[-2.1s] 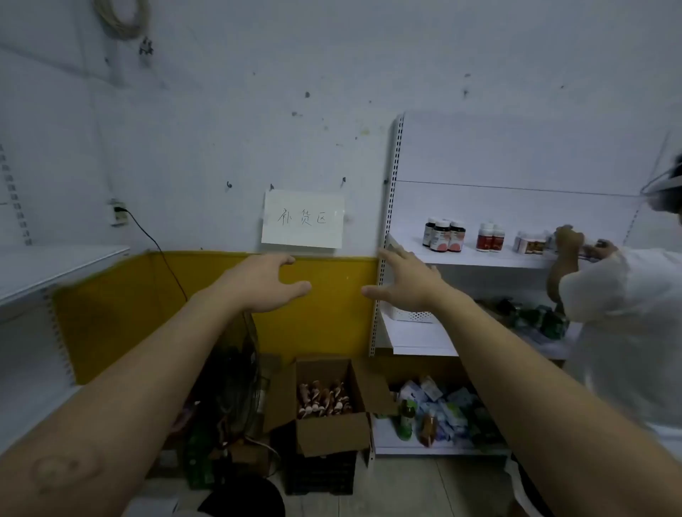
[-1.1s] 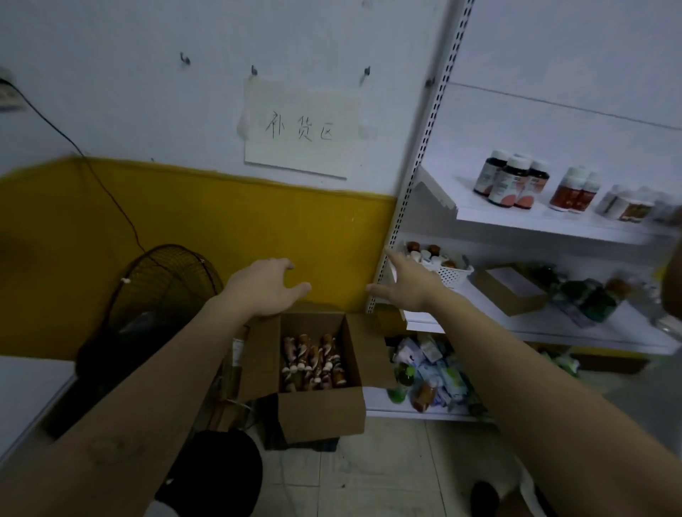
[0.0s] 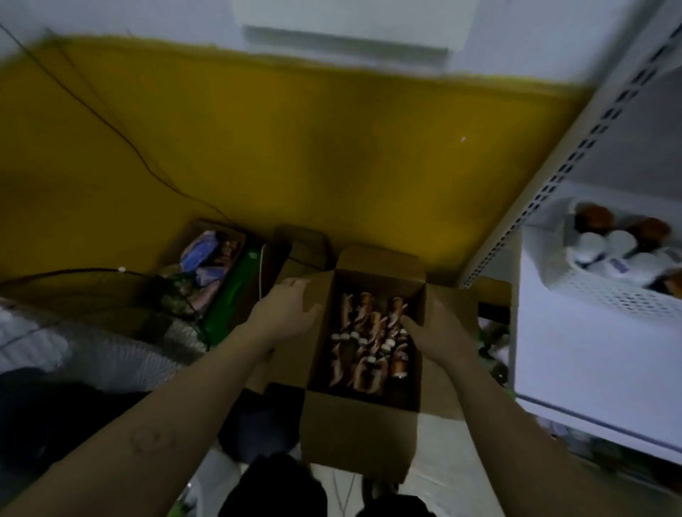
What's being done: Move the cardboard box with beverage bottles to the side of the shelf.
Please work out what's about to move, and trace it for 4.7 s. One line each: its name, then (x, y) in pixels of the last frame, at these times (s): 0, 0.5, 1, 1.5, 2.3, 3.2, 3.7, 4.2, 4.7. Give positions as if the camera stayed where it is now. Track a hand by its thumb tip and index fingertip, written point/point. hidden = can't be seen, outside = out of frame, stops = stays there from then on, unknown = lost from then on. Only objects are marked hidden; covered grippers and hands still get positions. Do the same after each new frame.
open cardboard box: (368, 357) (368, 357) (371, 350) (368, 348) (366, 349) (368, 344) (360, 325) (327, 304) (224, 394)
right hand: (397, 313)/(411, 295) (405, 319)/(424, 308) (422, 335)/(454, 327) (450, 330)/(474, 343) (407, 337)/(421, 358) (430, 311)/(444, 317) (454, 228)/(474, 236) (484, 86)/(524, 68) unknown

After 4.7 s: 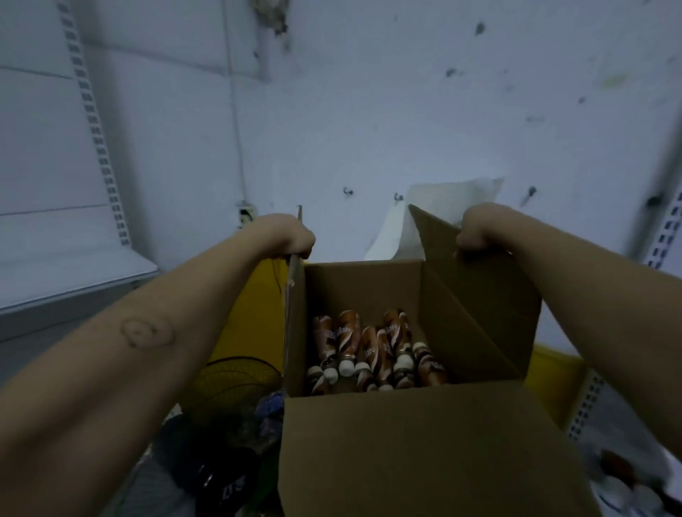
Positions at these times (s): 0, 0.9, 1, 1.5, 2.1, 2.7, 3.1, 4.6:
open cardboard box: (400, 373) (125, 287) (47, 300) outside hidden hidden hidden outside
left hand: (299, 251)/(290, 257) outside outside unknown
right hand: (456, 253)/(473, 245) (169, 118)/(213, 101) (93, 116)/(145, 98) outside unknown

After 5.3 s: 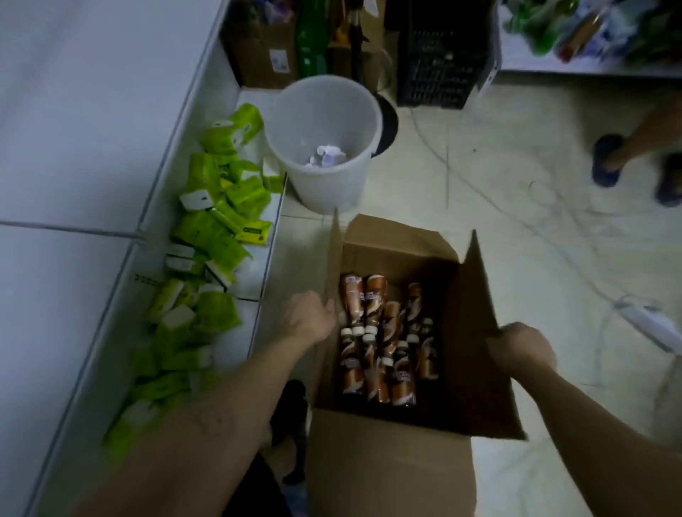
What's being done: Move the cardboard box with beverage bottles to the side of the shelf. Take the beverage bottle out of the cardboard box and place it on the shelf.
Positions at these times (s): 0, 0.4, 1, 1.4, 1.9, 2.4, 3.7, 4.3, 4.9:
open cardboard box: (396, 357) (383, 385) stops
brown Nescafe bottle: (351, 365) (351, 365) (351, 365) (351, 365) (351, 365) (350, 378) (342, 348) (82, 402) outside
brown Nescafe bottle: (403, 376) (403, 376) (403, 376) (403, 376) (403, 376) (383, 409) (381, 428) (149, 493) outside
left hand: (331, 296)/(315, 312) (341, 354)/(333, 373) (346, 391)/(340, 400) (337, 419)/(333, 403) (341, 428)/(338, 409) (360, 396)/(357, 385) (351, 421)/(331, 387) (121, 503)/(29, 481) outside
right hand: (490, 338)/(497, 348) (449, 396)/(455, 411) (428, 424)/(446, 405) (416, 445)/(431, 415) (386, 434)/(400, 414) (376, 399)/(383, 396) (364, 423)/(391, 417) (157, 491)/(168, 481) outside

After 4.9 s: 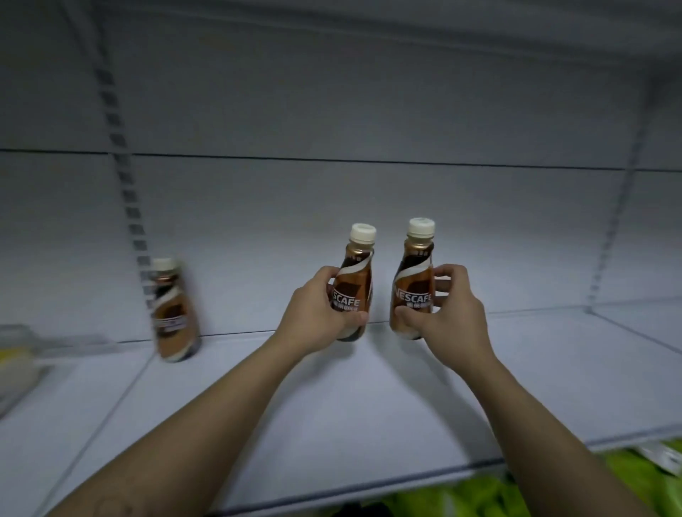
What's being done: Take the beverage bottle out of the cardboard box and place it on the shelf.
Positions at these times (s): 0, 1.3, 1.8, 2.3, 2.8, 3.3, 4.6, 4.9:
brown Nescafe bottle: (353, 285) (229, 306) (213, 307) (206, 307) stops
brown Nescafe bottle: (413, 280) (264, 303) (250, 305) (244, 305) stops
left hand: (371, 316)/(350, 274) (236, 312)/(210, 266) (210, 307)/(200, 267) (209, 315)/(198, 283) (354, 320)/(347, 275) outside outside outside
right hand: (397, 308)/(429, 271) (256, 333)/(273, 301) (243, 333)/(256, 302) (239, 335)/(250, 303) (353, 327)/(387, 275) outside unknown

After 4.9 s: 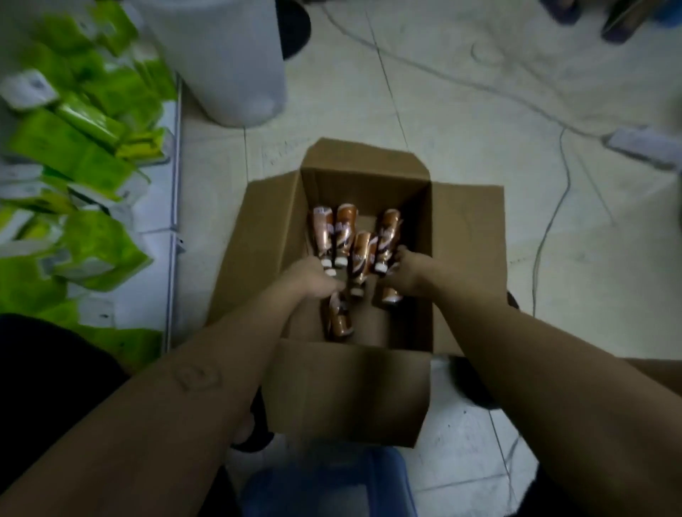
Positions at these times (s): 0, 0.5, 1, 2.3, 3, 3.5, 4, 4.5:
brown Nescafe bottle: (338, 309) (336, 303) (339, 305) (203, 54) hidden hidden hidden hidden
brown Nescafe bottle: (393, 282) (394, 272) (386, 301) (304, 65) hidden hidden hidden hidden
left hand: (347, 282)/(333, 276) (355, 296)/(338, 287) (355, 309)/(333, 304) (276, 129)/(199, 50) unknown
right hand: (382, 275)/(390, 258) (376, 290)/(398, 265) (366, 310)/(394, 295) (266, 151)/(318, 35) unknown

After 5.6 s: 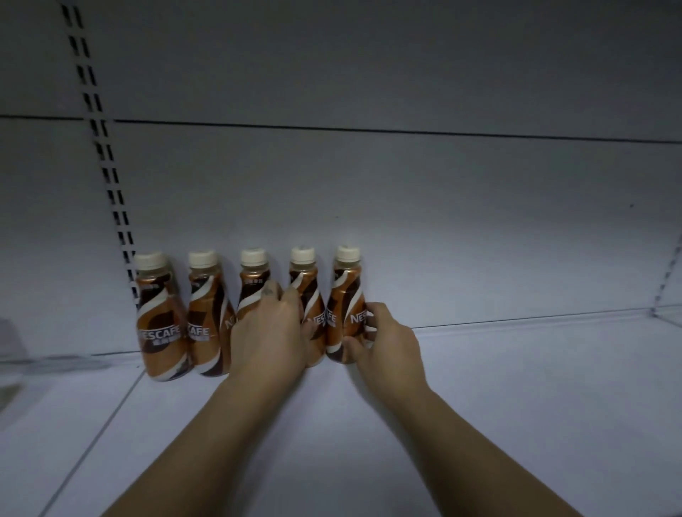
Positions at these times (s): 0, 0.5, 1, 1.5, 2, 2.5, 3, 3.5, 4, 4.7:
left hand: (318, 312)/(300, 299) (348, 331)/(342, 320) outside outside unknown
right hand: (346, 339)/(356, 311) (361, 355)/(402, 288) outside outside unknown

